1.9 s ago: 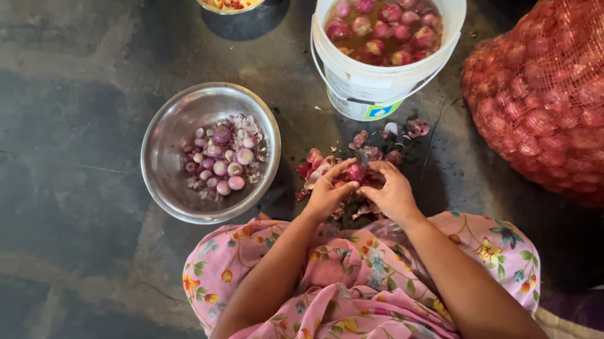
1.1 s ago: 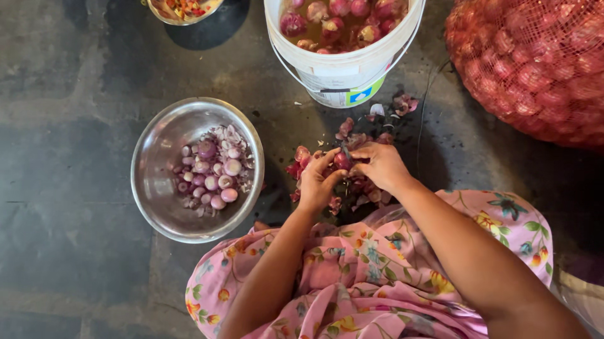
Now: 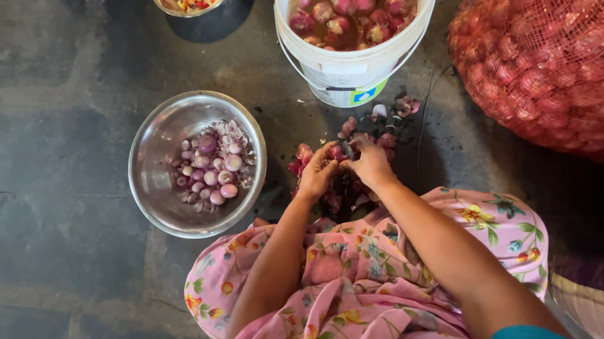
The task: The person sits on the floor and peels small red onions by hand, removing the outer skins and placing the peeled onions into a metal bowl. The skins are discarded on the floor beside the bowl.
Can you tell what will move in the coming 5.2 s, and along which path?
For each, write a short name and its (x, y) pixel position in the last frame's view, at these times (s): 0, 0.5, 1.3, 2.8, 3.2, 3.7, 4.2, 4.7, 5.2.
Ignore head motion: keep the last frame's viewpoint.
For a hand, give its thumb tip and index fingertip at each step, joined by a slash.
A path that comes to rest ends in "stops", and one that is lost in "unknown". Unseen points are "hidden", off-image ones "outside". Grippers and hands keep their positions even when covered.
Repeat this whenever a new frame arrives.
small red onion: (337, 153) (334, 171) (341, 169) (339, 157) (334, 153) (347, 182) (347, 190) (358, 191) (360, 190)
left hand: (341, 160)/(339, 139) (342, 178)/(338, 160) (345, 180)/(337, 166) (345, 163)/(338, 145) (342, 156)/(332, 138) (344, 189)/(344, 171) (342, 201)/(337, 180) (350, 199)/(350, 180) (349, 203)/(352, 188)
right hand: (338, 158)/(345, 140) (347, 176)/(356, 173) (350, 172)/(345, 165) (351, 153)/(348, 150) (348, 149)/(344, 141) (352, 195)/(349, 172) (353, 205)/(347, 180) (361, 202)/(354, 180) (364, 194)/(357, 182)

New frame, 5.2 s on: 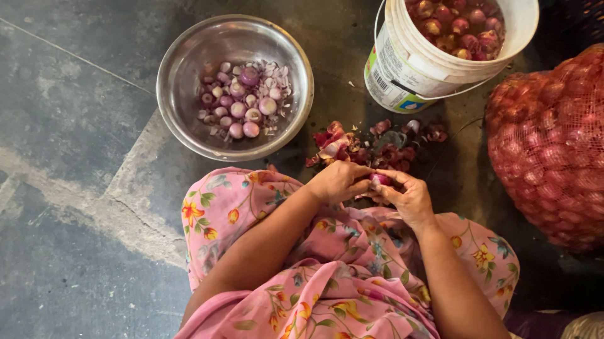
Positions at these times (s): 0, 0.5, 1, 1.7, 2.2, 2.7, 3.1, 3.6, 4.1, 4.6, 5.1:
small red onion: (379, 180) (381, 179) (380, 183) (382, 175) (381, 174) (394, 173) (398, 174) (381, 180) (380, 178) (377, 187) (379, 184)
left hand: (369, 185)/(375, 175) (370, 184)/(374, 172) (373, 186)/(371, 176) (362, 165)/(366, 164) (354, 157)/(352, 158) (357, 174)/(351, 175) (368, 200)/(370, 200) (358, 179)/(366, 183) (366, 165)/(369, 152) (369, 192)/(375, 177) (369, 192)/(376, 173)
right hand: (380, 186)/(376, 173) (380, 185)/(377, 171) (379, 189)/(376, 175) (383, 188)/(382, 171) (373, 183)/(379, 169) (403, 171)/(398, 164) (413, 166)/(400, 167) (396, 174)/(389, 178) (396, 169)/(385, 170) (386, 174)/(381, 181) (387, 171)/(381, 178)

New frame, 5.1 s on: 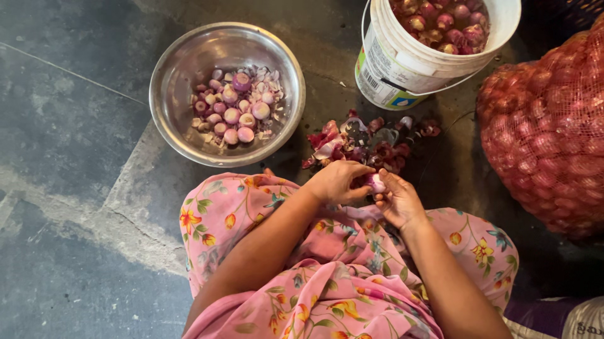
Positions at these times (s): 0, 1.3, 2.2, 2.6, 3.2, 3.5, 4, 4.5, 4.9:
small red onion: (377, 183) (380, 188) (248, 91) stops
left hand: (366, 190)/(373, 171) (345, 149)/(340, 139) (366, 164)/(372, 139) (361, 164)/(365, 142) (365, 166)/(368, 141) (365, 160)/(365, 136) (364, 152)/(368, 131) (362, 152)/(363, 143) (355, 149)/(355, 134)
right hand: (383, 169)/(378, 176) (369, 197)/(375, 183) (378, 165)/(379, 151) (374, 160)/(376, 150) (373, 159)/(375, 146) (372, 154)/(370, 143) (364, 148)/(371, 131) (368, 162)/(374, 161) (370, 182)/(378, 161)

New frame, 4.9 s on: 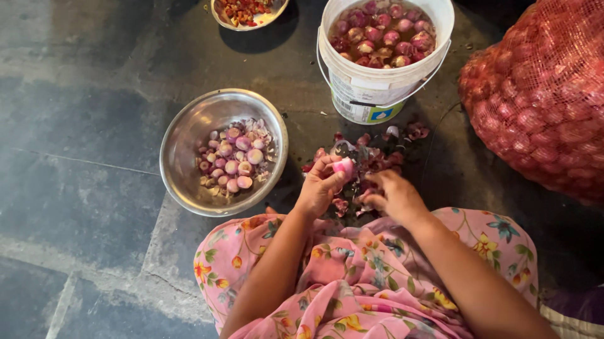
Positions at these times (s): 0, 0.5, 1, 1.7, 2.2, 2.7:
small red onion: (343, 169) (356, 171) (357, 167) (352, 163) (358, 187) (347, 187)
left hand: (343, 172)/(339, 158) (356, 180)/(347, 161) (359, 178)/(356, 159) (359, 164)/(355, 149) (358, 199)/(357, 171) (351, 197)/(349, 174)
right hand: (366, 199)/(368, 178) (366, 173)/(362, 169) (366, 163)/(363, 161) (363, 156)/(361, 151) (365, 181)/(362, 176) (364, 186)/(365, 181)

